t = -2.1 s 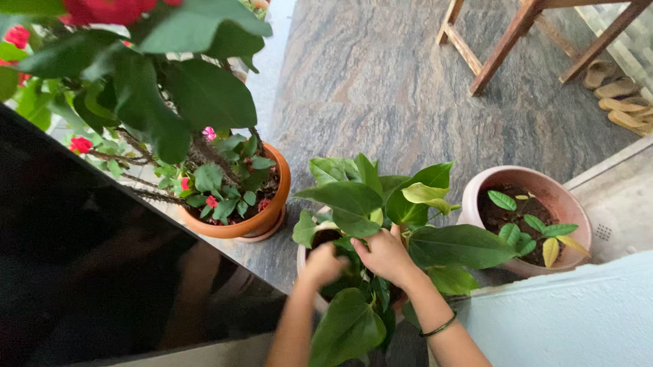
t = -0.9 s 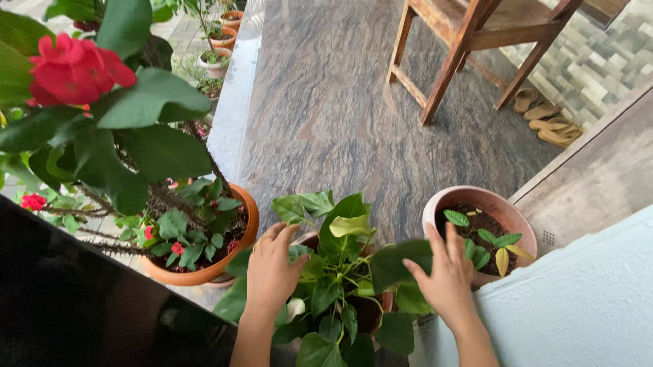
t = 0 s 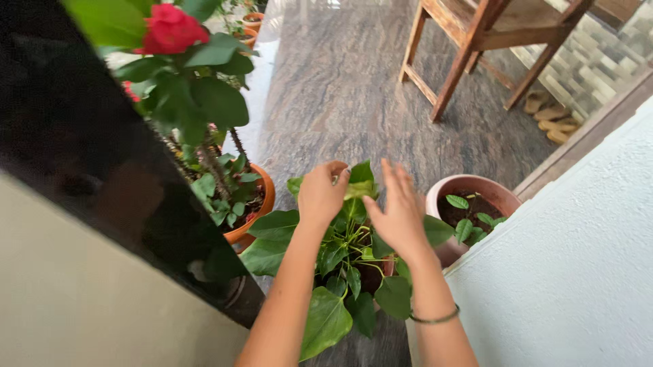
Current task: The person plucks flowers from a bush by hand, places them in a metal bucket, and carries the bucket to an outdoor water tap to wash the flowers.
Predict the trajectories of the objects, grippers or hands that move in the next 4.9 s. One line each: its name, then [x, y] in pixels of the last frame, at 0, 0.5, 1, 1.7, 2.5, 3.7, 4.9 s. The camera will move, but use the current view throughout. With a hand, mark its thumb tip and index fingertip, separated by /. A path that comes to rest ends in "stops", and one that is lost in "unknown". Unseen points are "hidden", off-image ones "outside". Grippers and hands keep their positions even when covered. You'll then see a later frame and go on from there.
left hand: [347, 171]/[345, 165] [342, 218]/[330, 192] outside/[307, 332] unknown
right hand: [366, 198]/[387, 159] [383, 236]/[414, 190] [341, 342]/[432, 261] unknown

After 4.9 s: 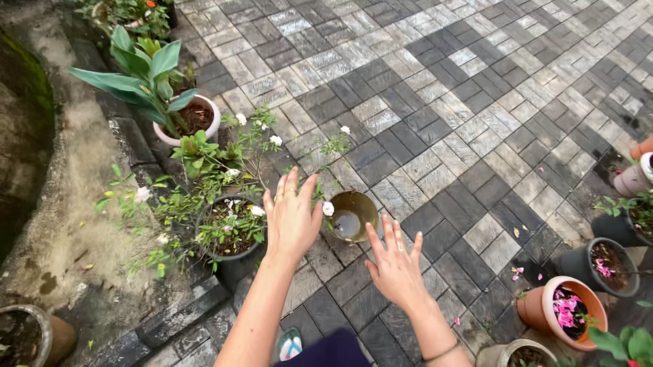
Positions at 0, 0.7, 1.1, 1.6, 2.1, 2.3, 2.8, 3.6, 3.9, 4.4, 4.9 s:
metal bucket with handle: [350, 216] [350, 216] [350, 216] [350, 216] [354, 216] [354, 217] [355, 209] [394, 143] [404, 108] [281, 122] outside
left hand: [319, 202]/[312, 173] [362, 137]/[360, 120] [352, 174]/[349, 159] [338, 200]/[333, 182] [342, 208]/[330, 195] [340, 207]/[327, 195] [341, 207]/[325, 198] [412, 130]/[405, 125] [425, 80]/[419, 70] [283, 61]/[272, 43] outside
right hand: [368, 259]/[369, 219] [374, 158]/[375, 132] [365, 191]/[366, 170] [343, 220]/[348, 203] [336, 238]/[336, 230] [337, 240]/[337, 234] [343, 233]/[345, 231] [395, 145]/[393, 146] [405, 86]/[401, 83] [261, 79]/[258, 91] outside

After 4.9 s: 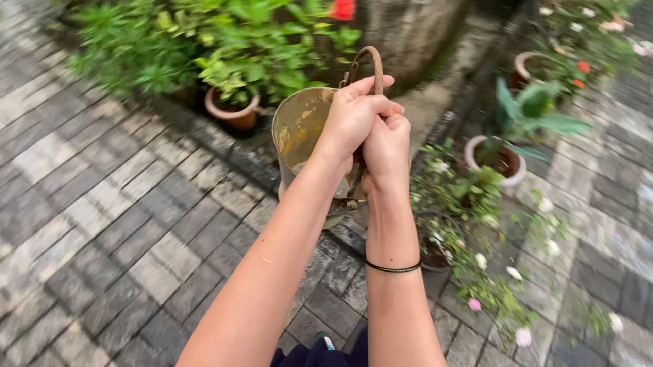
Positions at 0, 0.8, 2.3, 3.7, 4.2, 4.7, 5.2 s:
metal bucket with handle: [318, 148] [18, 73] outside outside outside outside outside
left hand: [387, 105]/[392, 80] [55, 46]/[59, 30] outside outside outside outside outside
right hand: [363, 109]/[356, 116] [43, 57]/[46, 64] outside outside outside outside outside

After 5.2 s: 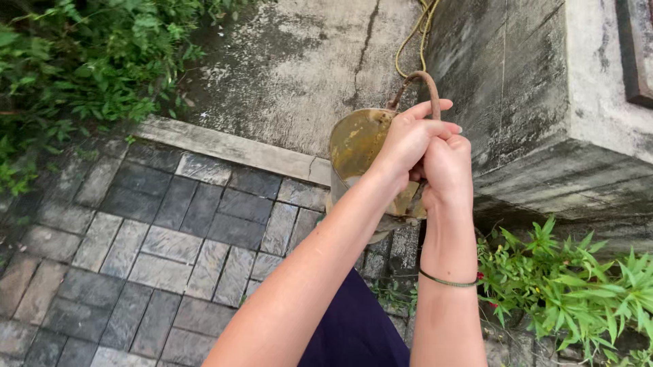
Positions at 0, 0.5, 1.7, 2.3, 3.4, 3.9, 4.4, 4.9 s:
metal bucket with handle: [373, 165] outside outside outside outside outside outside outside
left hand: [447, 132]/[450, 105] outside outside outside outside outside outside outside
right hand: [428, 138]/[417, 137] [426, 6]/[420, 8] outside outside outside outside outside outside

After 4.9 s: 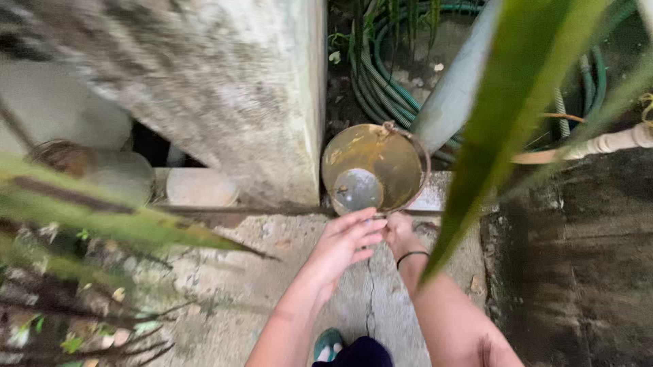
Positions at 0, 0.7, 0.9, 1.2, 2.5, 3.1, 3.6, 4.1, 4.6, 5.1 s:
left hand: [371, 221]/[375, 212] [347, 249]/[357, 242] [356, 261]/[365, 254] [502, 288]/[464, 231] outside/[633, 251] [518, 198]/[566, 236] [498, 179]/[515, 190] [486, 188]/[537, 216] [503, 214]/[526, 247] [539, 240]/[530, 246]
right hand: [386, 206]/[383, 203] [399, 215]/[389, 214] [396, 224]/[390, 215] [418, 240]/[413, 232] [555, 201]/[535, 203] [512, 218]/[505, 208] [612, 229]/[595, 206] [508, 221]/[509, 202] [531, 246]/[533, 260] [521, 238]/[517, 243]

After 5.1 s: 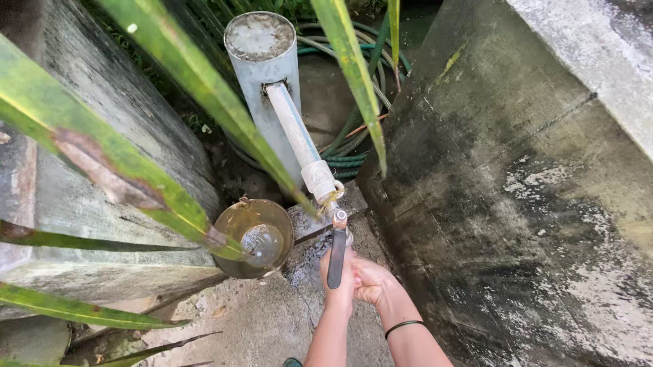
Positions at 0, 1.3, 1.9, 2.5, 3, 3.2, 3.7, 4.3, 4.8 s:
grey tap lever handle: [337, 258] [337, 258] [337, 258] [337, 258] [337, 258] [337, 258] [338, 256] [315, 234] [311, 225]
left hand: [350, 245]/[353, 248] [322, 223]/[358, 221] [352, 232]/[355, 230] [294, 229]/[319, 227] [337, 236]/[354, 240] [337, 238]/[339, 238] [331, 267]/[323, 257] [300, 242]/[312, 219] [306, 214]/[302, 214]
right hand: [335, 251]/[334, 255] [351, 260]/[336, 244] [395, 253]/[400, 251] [318, 241]/[314, 231] [333, 238]/[340, 241] [337, 255]/[333, 248] [342, 241]/[337, 247] [342, 244]/[331, 240] [354, 244]/[355, 248]

